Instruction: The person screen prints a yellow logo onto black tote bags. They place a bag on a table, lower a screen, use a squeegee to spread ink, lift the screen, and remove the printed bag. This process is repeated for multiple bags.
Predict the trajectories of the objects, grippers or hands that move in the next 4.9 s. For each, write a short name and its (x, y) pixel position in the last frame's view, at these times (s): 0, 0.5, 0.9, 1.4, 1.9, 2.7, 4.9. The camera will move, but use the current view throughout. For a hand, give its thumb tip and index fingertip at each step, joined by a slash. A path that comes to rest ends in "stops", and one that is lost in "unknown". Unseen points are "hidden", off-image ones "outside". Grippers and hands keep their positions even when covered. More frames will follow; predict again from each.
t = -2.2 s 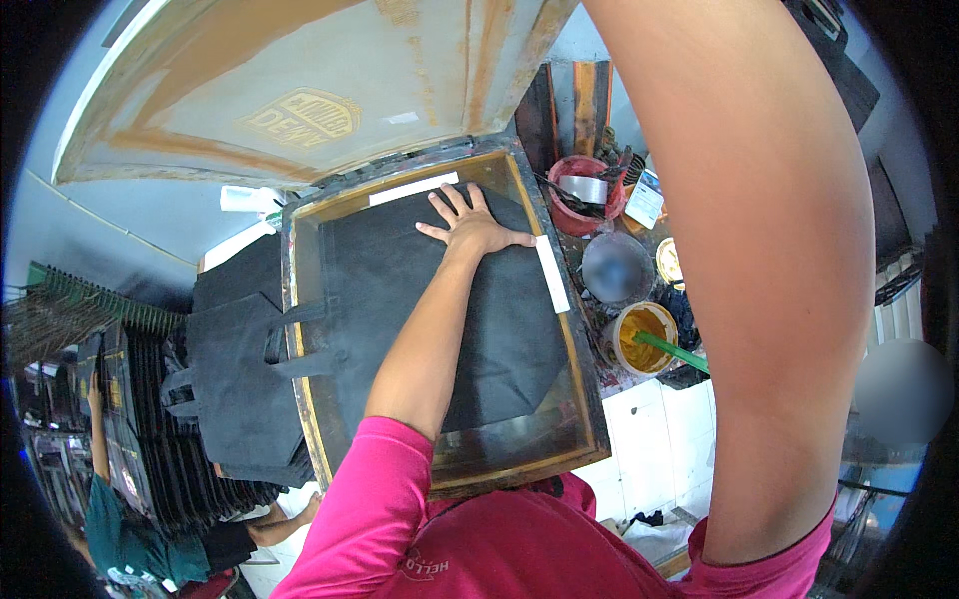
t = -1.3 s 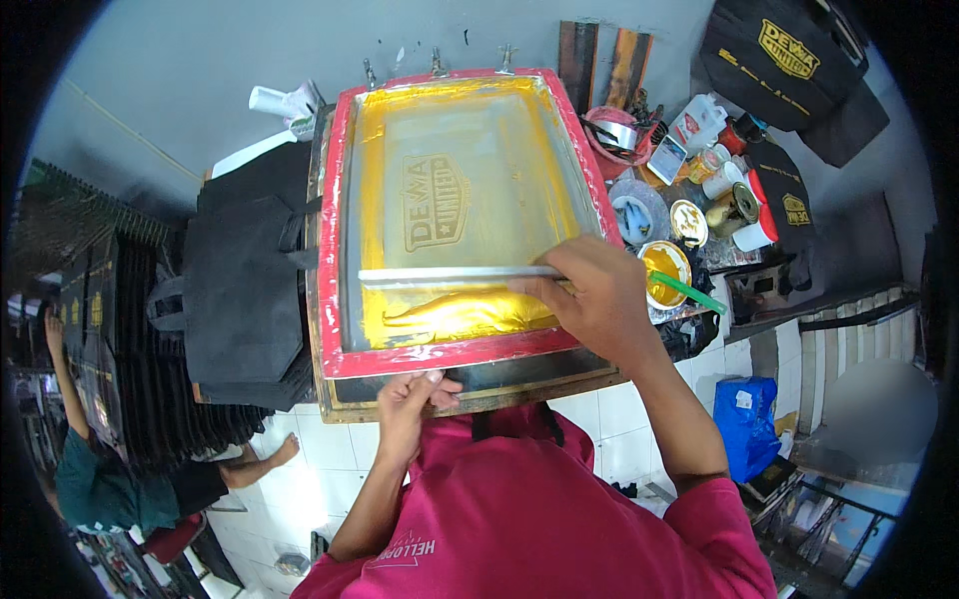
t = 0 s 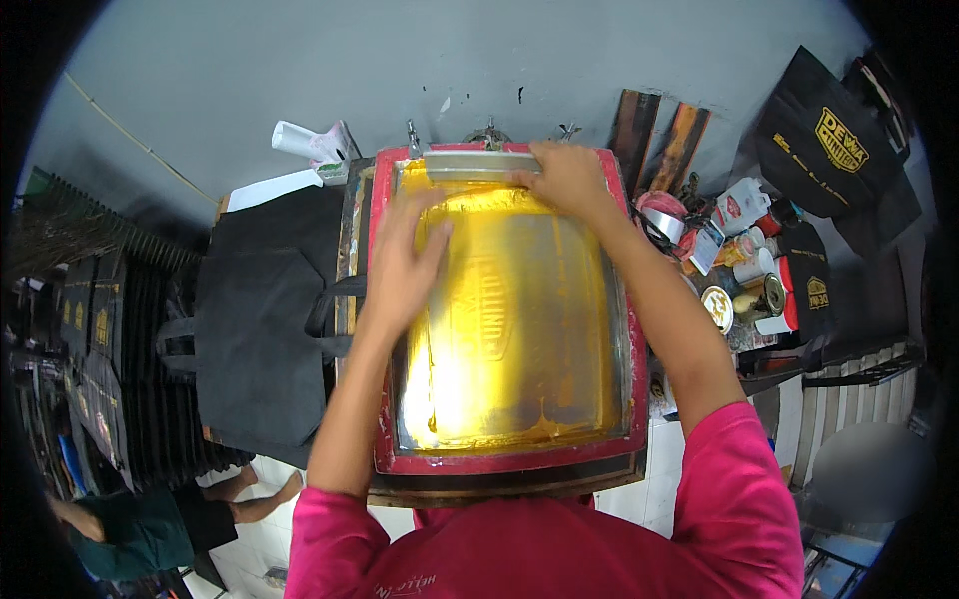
red-framed printing screen: (506, 307) (506, 307) (506, 307) (511, 305) (532, 238) (518, 56) hidden
metal-handled squeegee: (489, 165) (492, 243) (496, 390) (502, 437) (575, 142) hidden hidden
black tote bag: (348, 288) (348, 288) (348, 288) (348, 288) (348, 288) (299, 364) hidden
black tote bag: (261, 344) (261, 344) (261, 344) (261, 344) (261, 344) (261, 344) (493, 315)
left hand: (447, 232)/(439, 206) (452, 248)/(439, 237) (449, 402)/(443, 390) (444, 468)/(399, 434) (316, 380)/(209, 339) (197, 392)/(183, 387) (611, 274)/(558, 197)
right hand: (512, 176)/(538, 161) (521, 255)/(547, 236) (530, 396)/(557, 381) (549, 445)/(552, 432) (733, 204)/(747, 175) unknown

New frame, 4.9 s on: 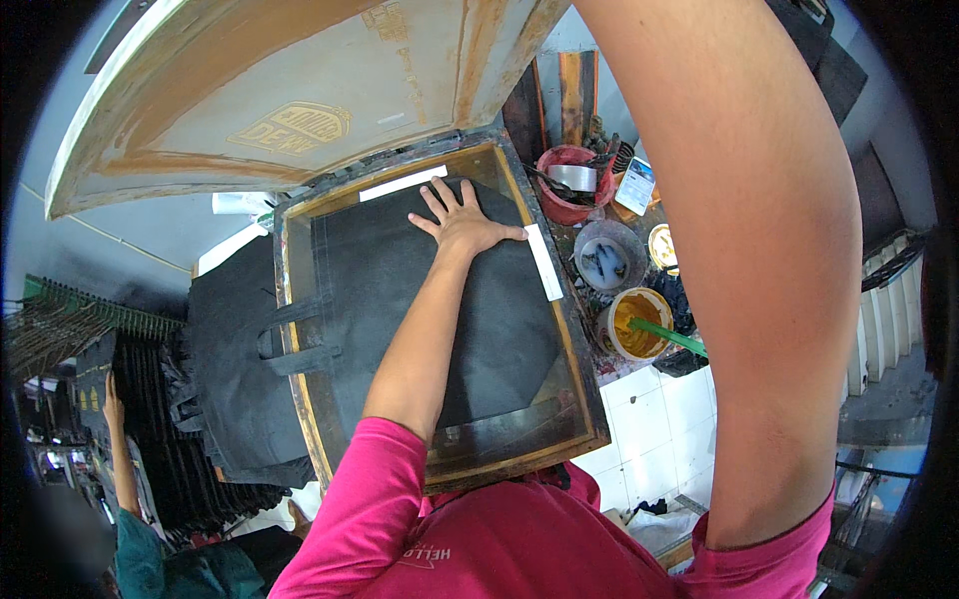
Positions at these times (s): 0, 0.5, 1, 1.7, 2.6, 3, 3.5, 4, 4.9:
red-framed printing screen: hidden (291, 100) (385, 310) (426, 304) (409, 310) (409, 310) (409, 310) (370, 311) (329, 93)
metal-handled squeegee: hidden hidden (351, 364) (397, 289) (376, 214) (395, 300) (431, 420) (381, 404) hidden
black tote bag: (435, 311) (435, 307) (379, 321) (269, 349) (269, 349) (269, 349) (269, 349) (319, 337) (389, 320)
left hand: (526, 240)/(460, 184) (525, 228)/(456, 172) (385, 458)/(396, 436) (441, 460)/(449, 476) (340, 223)/(332, 212) (358, 317)/(352, 307) (395, 451)/(379, 430) (335, 466)/(221, 476) (304, 373)/(296, 367)

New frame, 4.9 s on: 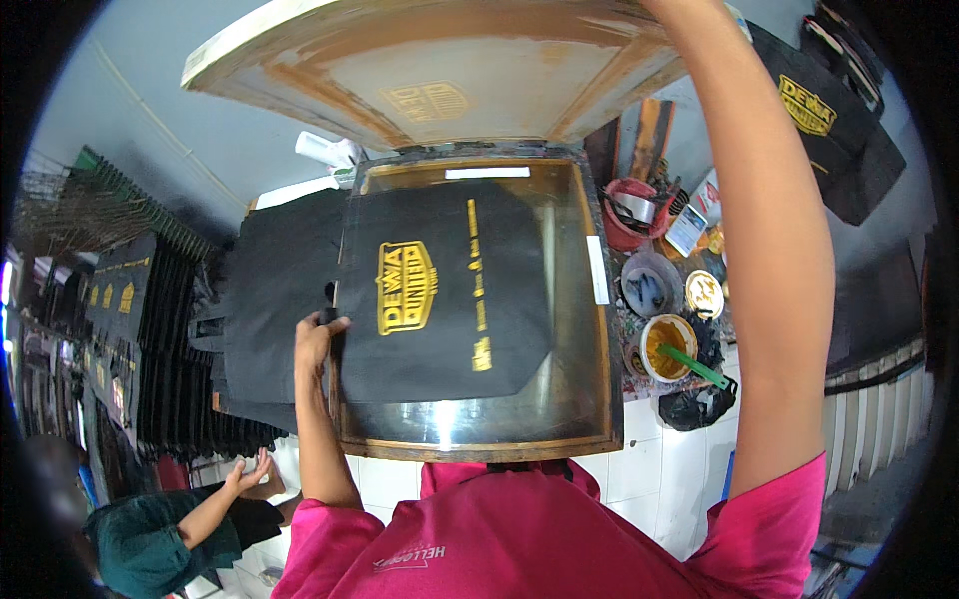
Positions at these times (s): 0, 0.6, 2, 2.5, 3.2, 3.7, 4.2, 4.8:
red-framed printing screen: (457, 72) (470, 71) (449, 64) (459, 70) (476, 80) (480, 279) stops
metal-handled squeegee: hidden hidden hidden hidden hidden (472, 367) (469, 221) (469, 160)
black tote bag: (442, 292) (252, 367) hidden hidden hidden hidden hidden hidden
black tote bag: (270, 307) (270, 307) (469, 321) (485, 299) (335, 292) stops
left hand: (345, 320)/(336, 314) (318, 353)/(303, 339) (563, 270)/(518, 205) (586, 251)/(531, 186) (573, 194)/(538, 164) (447, 423)/(455, 435) (450, 431)/(454, 450) (430, 233)/(427, 218)

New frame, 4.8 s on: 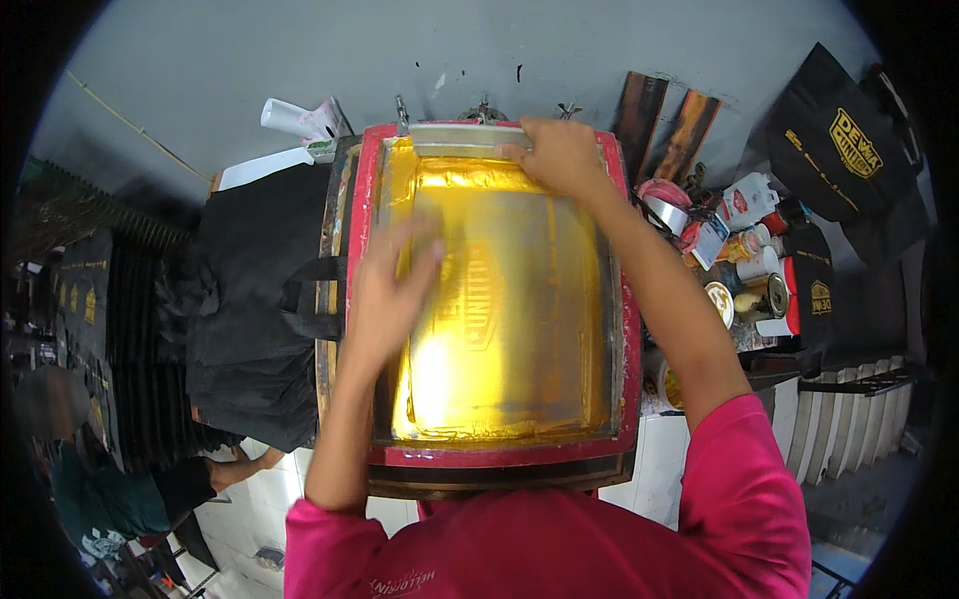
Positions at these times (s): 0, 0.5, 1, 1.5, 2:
red-framed printing screen: (494, 299) (494, 299) (494, 299) (494, 305) (493, 90)
metal-handled squeegee: (479, 142) (475, 215) (476, 409) (482, 444) outside
left hand: (437, 256)/(432, 232) (433, 218)/(421, 208) (433, 419)/(428, 406) (414, 465)/(350, 457) (313, 304)/(265, 261)
right hand: (501, 151)/(529, 136) (502, 226)/(534, 211) (513, 410)/(538, 395) (539, 449)/(542, 437) outside/(755, 4)

